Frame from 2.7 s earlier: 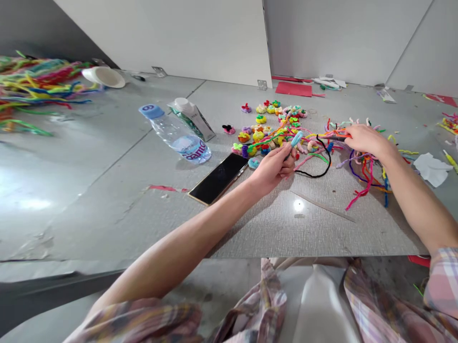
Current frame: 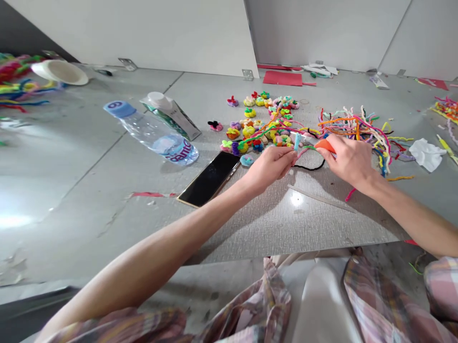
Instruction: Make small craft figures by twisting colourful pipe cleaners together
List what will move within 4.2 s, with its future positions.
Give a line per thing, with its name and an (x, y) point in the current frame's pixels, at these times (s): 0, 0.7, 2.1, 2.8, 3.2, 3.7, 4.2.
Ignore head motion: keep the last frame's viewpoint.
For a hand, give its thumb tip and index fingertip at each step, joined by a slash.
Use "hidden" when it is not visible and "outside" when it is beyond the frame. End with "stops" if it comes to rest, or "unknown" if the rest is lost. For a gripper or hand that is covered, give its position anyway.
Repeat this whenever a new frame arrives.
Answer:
orange utility knife: (323, 146) (320, 151) (336, 156) (326, 156) (329, 158) (349, 154) (349, 154)
light blue pipe cleaners: (297, 144) (299, 153) (304, 158) (295, 165) (289, 161) (302, 174) (302, 173)
left hand: (300, 153)/(289, 169) (303, 162)/(299, 177) (299, 169)/(301, 176) (300, 165)/(307, 170) (291, 159)/(295, 169) (306, 171)/(309, 182) (305, 170)/(304, 182)
right hand: (320, 148)/(327, 146) (314, 155)/(321, 152) (329, 161)/(330, 148) (322, 159)/(323, 151) (324, 162)/(325, 157) (323, 153)/(321, 147) (322, 164)/(317, 166)

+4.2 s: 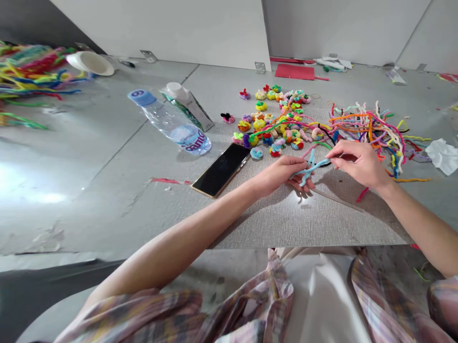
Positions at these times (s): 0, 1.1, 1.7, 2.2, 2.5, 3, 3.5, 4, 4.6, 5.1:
light blue pipe cleaners: (311, 168) (308, 166) (315, 167) (310, 177) (309, 175) (308, 173) (308, 173) (305, 172) (304, 169) (308, 177)
left hand: (314, 165)/(313, 177) (312, 160)/(305, 161) (318, 165)/(310, 168) (319, 165)/(312, 171) (314, 164)/(308, 157) (308, 157)/(307, 162) (313, 153)/(309, 159) (308, 148)/(303, 154) (302, 145)/(310, 154) (302, 137)/(296, 159)
right hand: (331, 160)/(327, 162) (313, 185)/(317, 188) (308, 178)/(321, 187) (311, 184)/(326, 190) (314, 179)/(330, 185) (307, 184)/(327, 191) (304, 186)/(324, 192) (300, 182)/(315, 192) (302, 183)/(318, 192) (305, 184)/(314, 192)

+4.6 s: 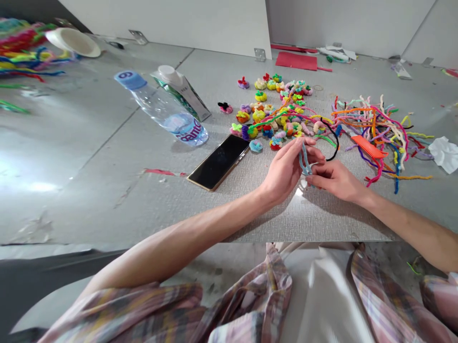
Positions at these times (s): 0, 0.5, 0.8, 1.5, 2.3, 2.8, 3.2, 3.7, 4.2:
light blue pipe cleaners: (306, 164) (309, 172) (310, 170) (310, 170) (315, 175) (316, 168) (320, 161) (321, 163) (322, 157)
left hand: (304, 138)/(313, 148) (304, 130)/(298, 152) (286, 118)/(277, 137) (294, 134)/(286, 147) (304, 170)/(306, 174) (306, 165)/(312, 166) (309, 164)/(305, 173) (321, 171)/(304, 176) (315, 167)/(304, 175)
right hand: (304, 178)/(319, 187) (307, 179)/(315, 187) (337, 324)/(289, 314) unknown

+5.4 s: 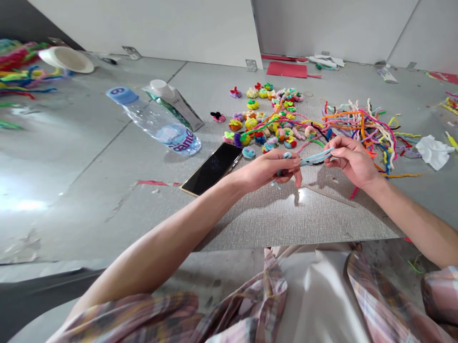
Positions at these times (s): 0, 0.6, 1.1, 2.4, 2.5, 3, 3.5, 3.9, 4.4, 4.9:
orange utility knife: hidden (352, 140) (337, 147) (329, 146) (326, 148) (323, 150) (323, 152) (325, 150) (325, 146) (351, 139)
light blue pipe cleaners: (315, 158) (304, 150) (297, 147) (302, 158) (299, 159) (297, 148) (298, 149) (300, 149) (295, 142) (291, 143)
left hand: (305, 163)/(294, 179) (296, 154)/(283, 168) (289, 150)/(276, 161) (311, 152)/(313, 153) (311, 152)/(313, 158) (301, 151)/(299, 164) (300, 150)/(298, 166) (292, 159)/(292, 167) (290, 150)/(288, 160) (289, 147)/(284, 160)
right hand: (329, 151)/(332, 152) (351, 142)/(354, 143) (343, 151)/(339, 148) (326, 153)/(329, 143) (324, 155)/(327, 147) (319, 157)/(324, 151) (320, 155)/(327, 152) (322, 155)/(325, 147) (320, 152)/(325, 149) (351, 136)/(357, 136)

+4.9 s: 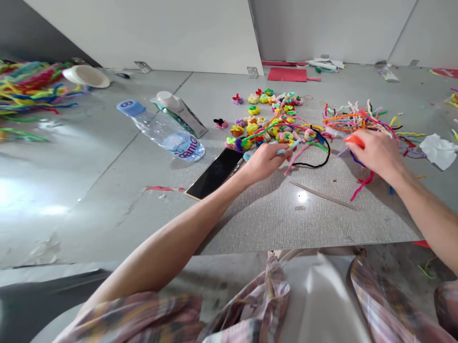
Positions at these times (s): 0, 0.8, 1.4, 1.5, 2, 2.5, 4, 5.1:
orange utility knife: (353, 140) (331, 158) (327, 161) (327, 161) (325, 160) (327, 159) (339, 155) (340, 155)
light blue pipe cleaners: (291, 147) (279, 204) (279, 204) (279, 204) (279, 204) (279, 204) (285, 204) (267, 151)
left hand: (289, 150)/(285, 163) (287, 151)/(289, 164) (292, 156)/(292, 172) (292, 155)/(292, 171) (293, 157)/(293, 170) (299, 162)/(297, 172) (274, 207)/(285, 202) (285, 150)/(281, 149)
right hand: (352, 138)/(359, 137) (328, 161)/(329, 152) (324, 165)/(329, 160) (324, 165)/(329, 161) (324, 164)/(329, 162) (326, 163)/(331, 160) (335, 158)/(342, 158) (336, 159)/(343, 159)

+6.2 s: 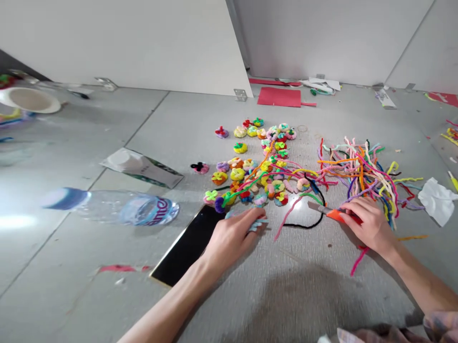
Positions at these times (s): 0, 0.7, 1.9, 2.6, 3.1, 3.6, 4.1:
orange utility knife: (335, 215) (346, 218) stops
light blue pipe cleaners: (253, 225) (260, 233) (232, 279) stops
orange pipe cleaner: (342, 161) (342, 161) (352, 148) (335, 177) (300, 206) (284, 229) (314, 218)
left hand: (255, 222)/(263, 218) (250, 239)/(265, 224) (264, 205)/(268, 204) (300, 223)/(294, 239) (248, 251)/(247, 260) (256, 283)/(256, 285) (213, 194)/(300, 229)
right hand: (341, 212)/(340, 211) (356, 204)/(354, 203) (347, 148)/(346, 149) (325, 173)/(326, 170) (300, 198)/(305, 196) (284, 211)/(292, 205) (322, 199)/(323, 193)

